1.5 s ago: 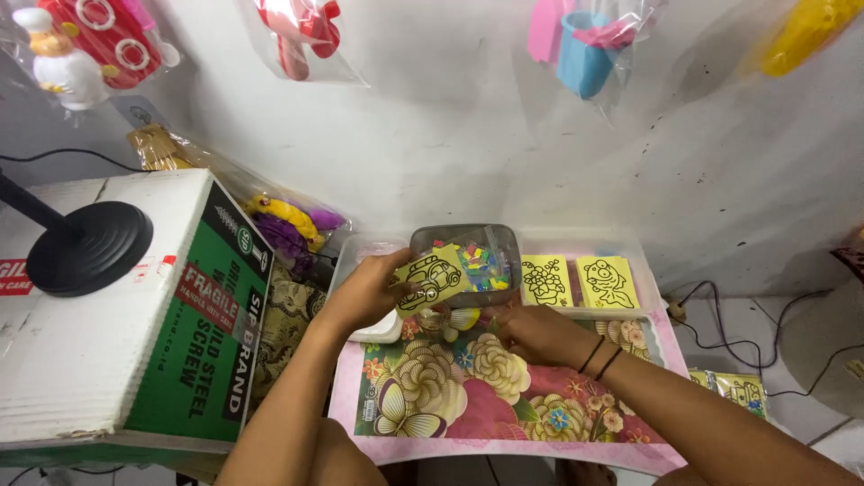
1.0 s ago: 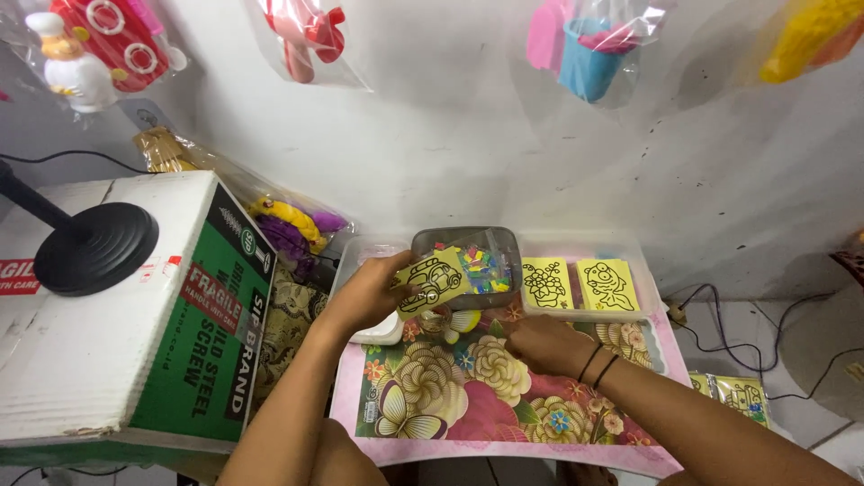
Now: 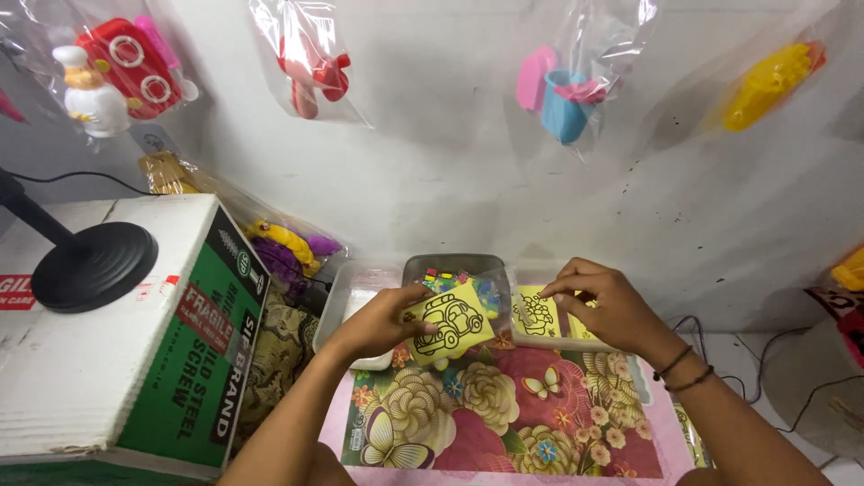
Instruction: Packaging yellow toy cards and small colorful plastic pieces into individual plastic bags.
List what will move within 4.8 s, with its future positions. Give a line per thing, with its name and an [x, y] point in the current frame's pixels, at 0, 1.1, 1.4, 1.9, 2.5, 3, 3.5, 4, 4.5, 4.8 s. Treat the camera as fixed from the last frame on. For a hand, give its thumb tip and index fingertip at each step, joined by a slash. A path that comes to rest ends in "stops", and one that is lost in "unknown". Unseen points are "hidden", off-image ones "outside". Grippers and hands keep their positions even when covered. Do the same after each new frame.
yellow card with car drawing: [450, 323] [475, 342] [481, 351] [476, 346] [479, 346] [480, 344] [466, 354] [475, 351] [483, 344] [481, 344]
clear plastic bag: [467, 313] [499, 331] [504, 340] [500, 333] [503, 334] [503, 334] [489, 341] [491, 338] [501, 328] [501, 330]
left hand: [430, 332]/[434, 310] [456, 340]/[465, 321] [466, 351]/[469, 334] [463, 340]/[467, 327] [468, 341]/[468, 331] [467, 343]/[467, 332] [454, 349]/[456, 338] [463, 328]/[464, 339] [468, 320]/[471, 332] [461, 320]/[464, 329]
right hand: [560, 297]/[546, 296] [523, 342]/[517, 337] [518, 367]/[497, 311] [534, 344]/[541, 337] [535, 349]/[543, 354] [532, 345]/[540, 349] [515, 333]/[517, 331] [508, 331]/[510, 326] [515, 328]/[500, 275] [513, 341]/[510, 337]

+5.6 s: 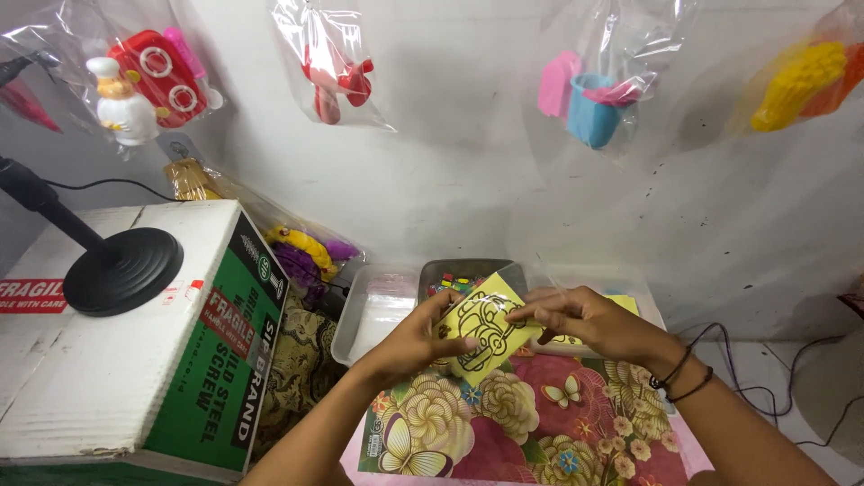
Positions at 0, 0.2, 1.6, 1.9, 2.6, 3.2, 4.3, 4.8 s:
yellow card with car drawing: [489, 327] [487, 325] [496, 337] [491, 339] [430, 301] [433, 285] [438, 300] [446, 311]
clear plastic bag: [505, 312] [503, 311] [510, 321] [505, 322] [447, 285] [445, 268] [452, 285] [465, 299]
bunch of small colorful plastic pieces: hidden hidden hidden hidden hidden hidden [502, 270] [531, 259]
left hand: [477, 348]/[475, 319] [484, 369]/[475, 318] [477, 342]/[476, 322] [475, 359]/[476, 325] [413, 316]/[418, 287] [422, 305]/[419, 271] [420, 317]/[422, 282] [424, 325]/[429, 291]
right hand: [532, 314]/[505, 318] [535, 302]/[508, 313] [535, 302]/[518, 329] [520, 302]/[502, 324] [529, 300]/[522, 301] [473, 327]/[492, 333] [503, 282]/[510, 277] [539, 257]/[536, 232]

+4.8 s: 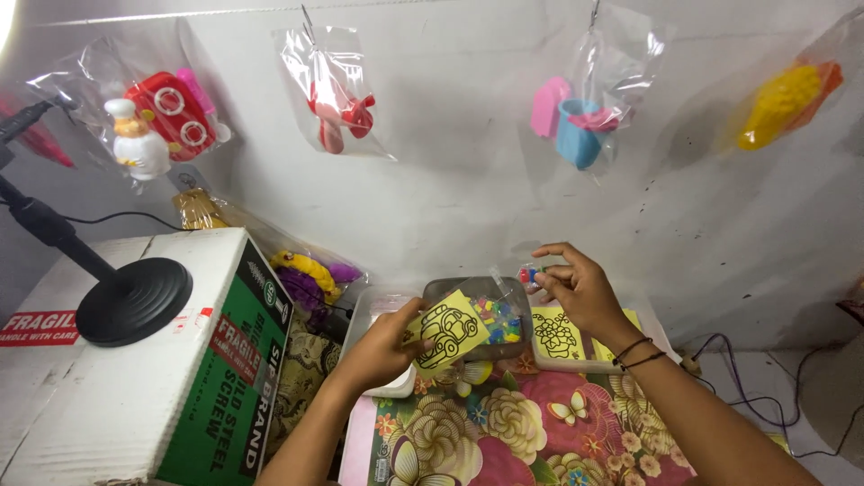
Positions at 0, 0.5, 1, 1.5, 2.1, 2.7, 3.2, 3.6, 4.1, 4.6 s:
yellow card with car drawing: [448, 332] [461, 342] [481, 367] [478, 376] [479, 379] [489, 381] [482, 384] [470, 379] [475, 381] [487, 381]
clear plastic bag: [467, 320] [483, 332] [503, 354] [500, 362] [497, 367] [506, 369] [503, 372] [491, 365] [499, 370] [508, 367]
bunch of small colorful plastic pieces: [531, 278] [539, 308] [555, 323] [537, 342] [520, 348] [510, 358] [498, 364] [488, 361] [501, 364] [503, 365]
left hand: [426, 347]/[430, 312] [443, 355]/[444, 325] [466, 366]/[467, 343] [458, 379]/[466, 344] [463, 372]/[464, 362] [483, 370]/[484, 365] [495, 378]/[485, 372] [483, 372]/[476, 365] [492, 376]/[482, 367] [496, 376]/[491, 369]
right hand: [539, 276]/[535, 252] [555, 302]/[544, 294] [555, 329]/[556, 311] [535, 357]/[531, 309] [527, 359]/[517, 307] [523, 350]/[519, 305] [514, 357]/[512, 320] [535, 339]/[532, 332] [522, 365]/[531, 367] [517, 357]/[522, 343]

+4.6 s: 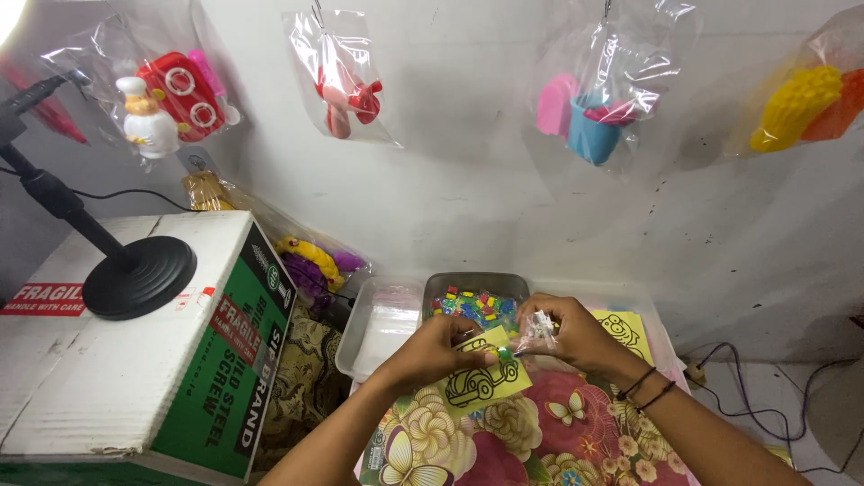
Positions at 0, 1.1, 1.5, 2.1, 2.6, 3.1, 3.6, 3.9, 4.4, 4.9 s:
yellow card with car drawing: [483, 370] [499, 357] [504, 352] [504, 353] [499, 349] [487, 304] [486, 321] [487, 321] [486, 319] [499, 316]
clear plastic bag: [505, 358] [522, 350] [526, 347] [525, 347] [518, 341] [493, 283] [487, 301] [486, 300] [486, 298] [495, 296]
bunch of small colorful plastic pieces: [501, 355] [500, 365] [494, 345] [492, 345] [488, 339] [474, 309] [478, 329] [479, 330] [479, 328] [490, 333]
left hand: [493, 366]/[488, 359] [484, 353]/[481, 336] [486, 354]/[484, 332] [482, 353]/[482, 329] [480, 347]/[477, 325] [476, 323]/[466, 307] [494, 339]/[488, 314] [500, 340]/[490, 314] [499, 335]/[491, 315] [489, 323]/[491, 312]
right hand: [515, 349]/[521, 335] [515, 351]/[518, 322] [514, 343]/[518, 341] [528, 326]/[524, 331] [528, 315]/[521, 323] [530, 319]/[516, 316] [518, 334]/[518, 339] [514, 337]/[521, 340] [513, 345]/[514, 325] [524, 333]/[517, 310]

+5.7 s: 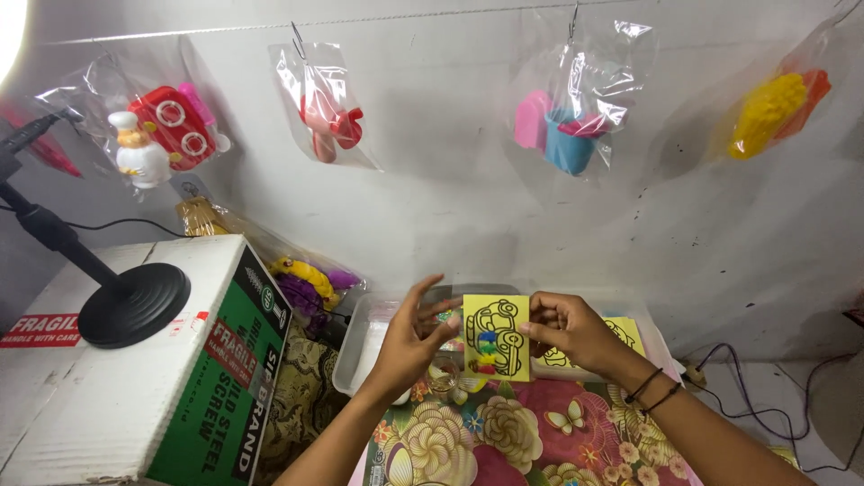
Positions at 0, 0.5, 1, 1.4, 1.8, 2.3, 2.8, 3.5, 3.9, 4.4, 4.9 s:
yellow card with car drawing: [495, 337] [491, 342] [494, 351] [506, 355] [506, 354] [504, 342] [499, 357] [494, 361] [500, 346] [510, 329] [506, 336]
clear plastic bag: [486, 328] [482, 337] [483, 349] [495, 355] [497, 354] [492, 343] [491, 357] [488, 361] [492, 346] [496, 331] [496, 338]
bunch of small colorful plastic pieces: [487, 351] [481, 356] [486, 365] [497, 374] [498, 372] [495, 360] [490, 376] [486, 380] [495, 365] [502, 347] [498, 355]
left hand: [459, 323]/[440, 275] [456, 316]/[452, 291] [458, 323]/[461, 324] [449, 312]/[456, 307] [468, 337]/[460, 295] [445, 314]/[445, 293] [475, 333]/[460, 282] [473, 337]/[469, 299] [460, 327]/[457, 288] [453, 325]/[452, 289] [463, 329]/[454, 293]
right hand: [525, 327]/[527, 327] [520, 328]/[513, 289] [519, 329]/[530, 333] [525, 326]/[531, 332] [522, 321]/[529, 329] [527, 312]/[533, 319] [515, 326]/[524, 332] [513, 344]/[507, 287] [522, 326]/[519, 278] [535, 312]/[536, 264] [530, 318]/[530, 266]

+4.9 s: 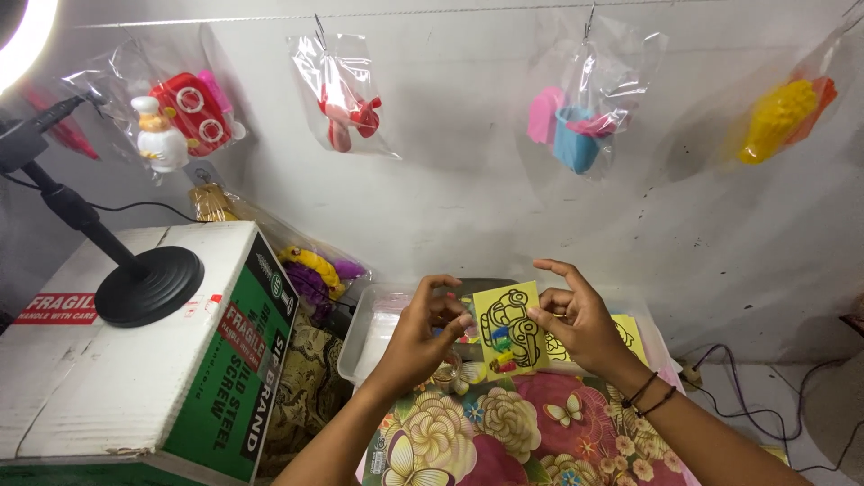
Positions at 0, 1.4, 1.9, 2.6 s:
yellow card with car drawing: [510, 329] [514, 355] [526, 365] [528, 357]
clear plastic bag: [501, 331] [511, 354] [524, 363] [525, 355]
bunch of small colorful plastic pieces: [502, 348] [511, 375] [518, 386] [520, 377]
left hand: [469, 321]/[461, 285] [481, 325]/[482, 329] [489, 328]/[497, 335] [489, 336]/[492, 326]
right hand: [535, 313]/[536, 262] [528, 336]/[517, 280] [542, 345]/[522, 305] [542, 341]/[530, 296]

